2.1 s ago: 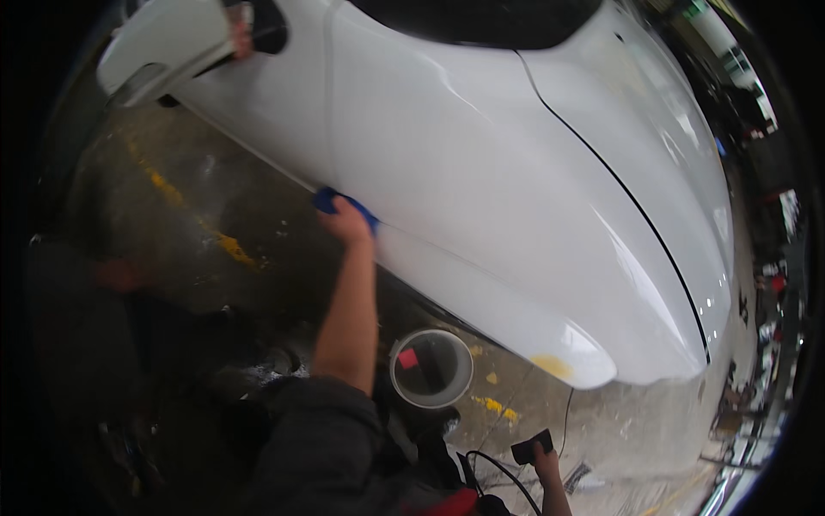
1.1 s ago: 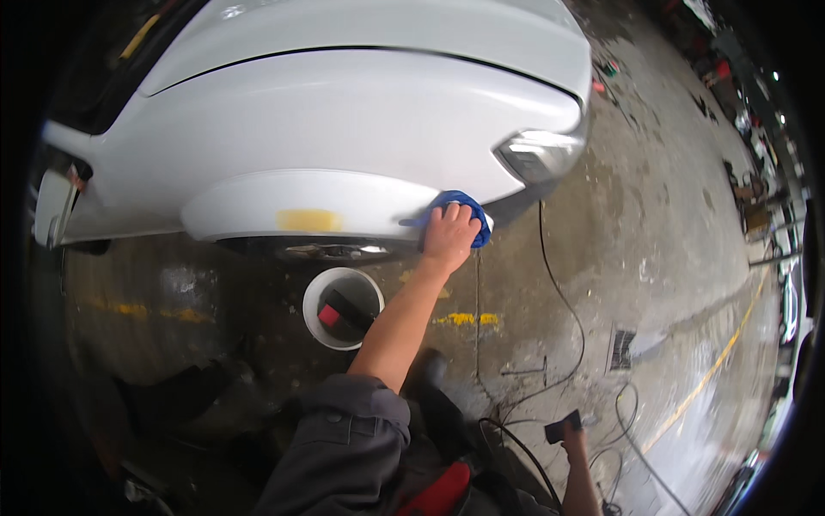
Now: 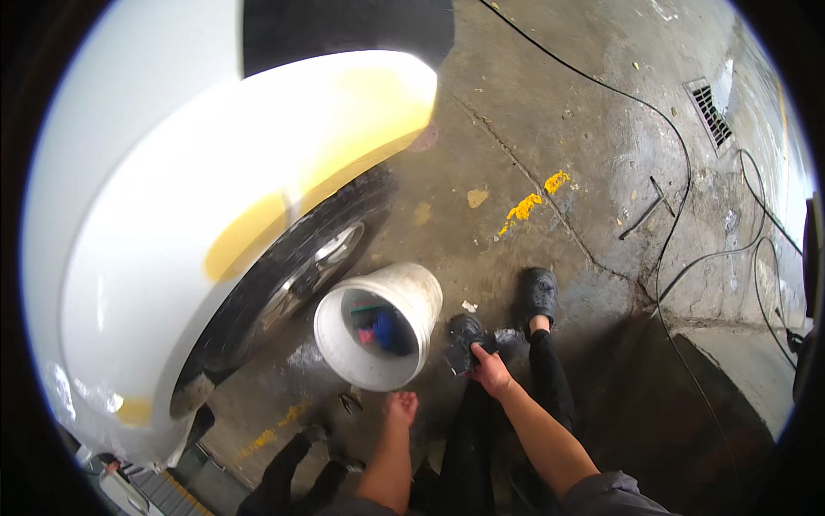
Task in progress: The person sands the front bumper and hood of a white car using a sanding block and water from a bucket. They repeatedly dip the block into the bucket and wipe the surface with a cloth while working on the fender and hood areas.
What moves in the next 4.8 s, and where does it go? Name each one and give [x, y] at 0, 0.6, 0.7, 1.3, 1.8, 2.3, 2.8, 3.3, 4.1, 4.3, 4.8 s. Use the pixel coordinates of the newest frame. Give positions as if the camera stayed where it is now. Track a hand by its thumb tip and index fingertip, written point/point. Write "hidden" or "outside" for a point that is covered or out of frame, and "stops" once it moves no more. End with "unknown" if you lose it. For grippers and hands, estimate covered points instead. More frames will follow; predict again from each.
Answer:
blue cloth: [385, 333] [385, 333] [382, 333] [415, 306] [454, 264] stops
white plastic bucket: [376, 328] [376, 328] [374, 330] [408, 303] [438, 255] stops
black sandpaper sanding block: [472, 353] [428, 330] [425, 326] [458, 277] [518, 201] [458, 175] [476, 151] [535, 48] [344, 95] [269, 125] [287, 114]
left hand: [390, 389]/[397, 390] [421, 365]/[424, 356] [414, 376]/[412, 362] [449, 338]/[453, 324] [486, 279]/[505, 297] [450, 199]/[448, 196] [487, 235]/[486, 241] [336, 169]/[372, 171] [448, 281]/[446, 287] stops
right hand: [473, 344]/[464, 345] [430, 321]/[421, 324] [427, 316]/[421, 321] [461, 266]/[454, 274] [517, 191]/[509, 206] [450, 157]/[439, 169] [469, 139]/[450, 146] [541, 44]/[514, 25] [352, 111]/[305, 86] [311, 127]/[256, 101] [317, 123]/[268, 92]

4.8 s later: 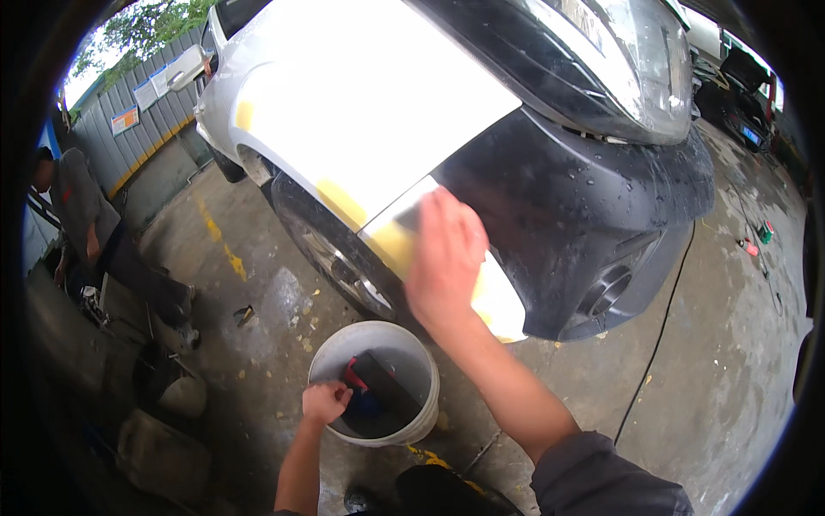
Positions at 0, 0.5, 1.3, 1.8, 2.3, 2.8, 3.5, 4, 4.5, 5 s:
black sandpaper sanding block: [428, 219] [454, 250] [499, 314] [433, 231] [441, 253] [441, 240] [405, 213] [425, 222] [411, 222] [383, 240]
right hand: [431, 243]/[436, 201] [448, 265]/[446, 224] [490, 321]/[493, 292] [440, 260]/[440, 224] [442, 259]/[430, 227] [441, 244]/[429, 212] [422, 234]/[407, 204] [435, 234]/[407, 203] [429, 237]/[388, 225] [407, 254]/[380, 238]

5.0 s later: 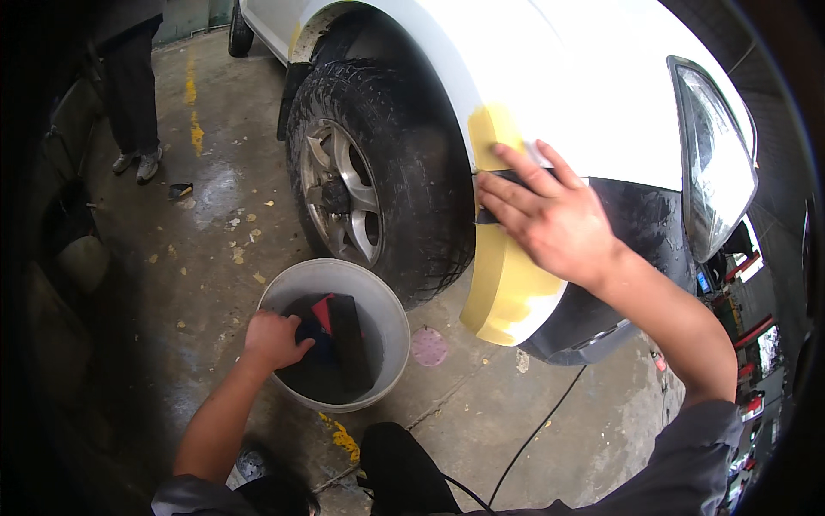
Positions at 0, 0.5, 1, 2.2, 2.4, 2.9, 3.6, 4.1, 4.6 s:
black sandpaper sanding block: [504, 197] [489, 191] [519, 214] [496, 200] [506, 213] [510, 219] [507, 214] [495, 197] [489, 179]
left hand: [311, 343]/[293, 330] [307, 350]/[289, 341] [309, 374]/[295, 365] [557, 135]/[507, 138] [432, 193]/[400, 195] [326, 316]/[319, 307] stops
right hand: [522, 224]/[501, 194] [505, 220]/[480, 187] [523, 235]/[499, 200] [504, 231]/[488, 205] [515, 235]/[498, 206] [522, 239]/[498, 209] [507, 230]/[492, 194] [497, 215]/[484, 178] [497, 210]/[479, 171]

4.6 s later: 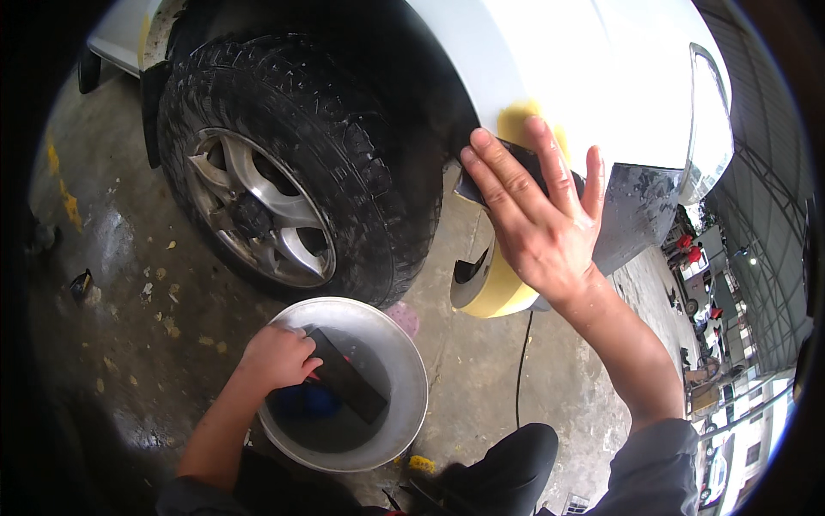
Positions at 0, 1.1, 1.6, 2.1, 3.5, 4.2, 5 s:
black sandpaper sanding block: [496, 175] [497, 179] [500, 192] [535, 222] [449, 303] [518, 265] [535, 242]
left hand: [319, 364]/[302, 357] [321, 364]/[302, 358] [321, 363]/[303, 359] [321, 363]/[304, 357] [386, 346]/[394, 316] [507, 253]/[497, 247] [528, 208]/[515, 221]
right hand: [513, 212]/[483, 168] [509, 211]/[485, 171] [511, 206]/[482, 159] [529, 229]/[504, 187] [456, 333]/[445, 288] [562, 225]/[533, 231] [563, 193]/[539, 218]

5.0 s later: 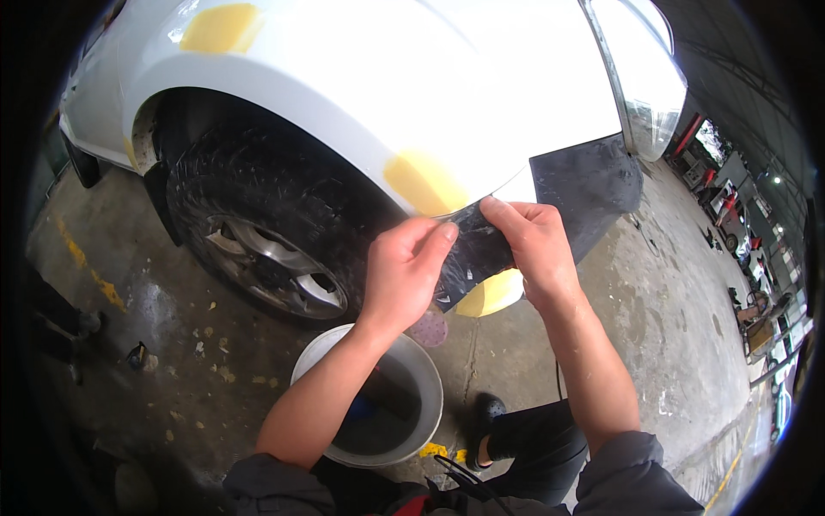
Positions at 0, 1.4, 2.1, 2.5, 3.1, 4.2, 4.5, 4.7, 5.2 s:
black sandpaper sanding block: [470, 253] [394, 266] [406, 269] [371, 320] [525, 381] [497, 354] [475, 350] [478, 359] [487, 346]
left hand: [452, 227]/[451, 239] [387, 241]/[398, 245] [404, 244]/[413, 245] [361, 338]/[382, 339] [443, 339]/[425, 368] [486, 354]/[484, 352] [463, 355]/[460, 343] [461, 362]/[460, 349] [370, 436]/[367, 432]
right hand: [487, 203]/[473, 229] [420, 223]/[414, 254] [442, 217]/[433, 254] [380, 275]/[389, 292] [549, 362]/[541, 380] [513, 351]/[497, 347] [491, 348]/[478, 351] [494, 353]/[475, 351] [493, 347]/[484, 338]

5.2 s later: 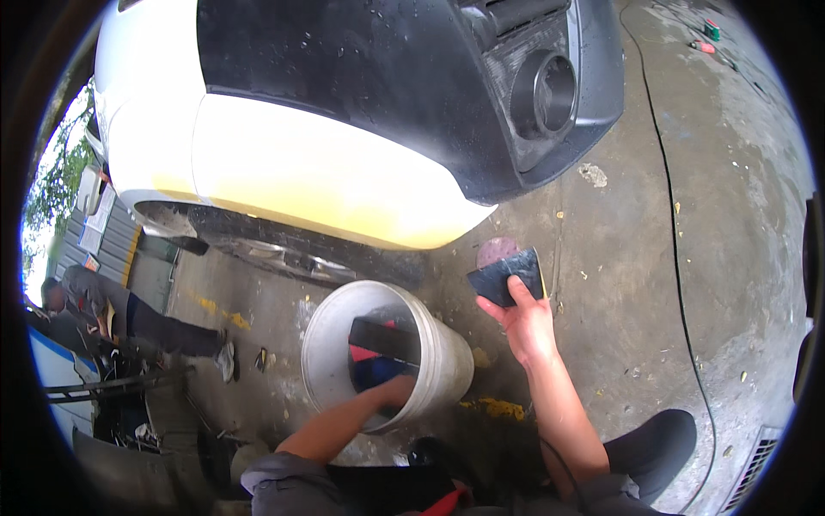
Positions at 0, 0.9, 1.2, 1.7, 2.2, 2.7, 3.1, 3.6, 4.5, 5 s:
black sandpaper sanding block: [507, 279] [369, 197] [412, 210] [390, 211] [327, 189] [449, 212] [411, 204] [394, 218] [400, 222] [390, 211]
left hand: [424, 395]/[427, 390] [447, 308]/[434, 279] [462, 298]/[448, 290] [457, 300]/[450, 296] [457, 308]/[449, 304] [463, 296]/[456, 284] [461, 306]/[453, 285] [455, 305]/[448, 301] stops
right hand: [514, 279]/[505, 267] [361, 223]/[371, 148] [384, 233]/[411, 172] [381, 232]/[385, 175] [335, 219]/[335, 151] [388, 217]/[405, 159] [394, 220]/[406, 166] [371, 233]/[379, 178] [382, 227]/[408, 176] [389, 237]/[412, 181]

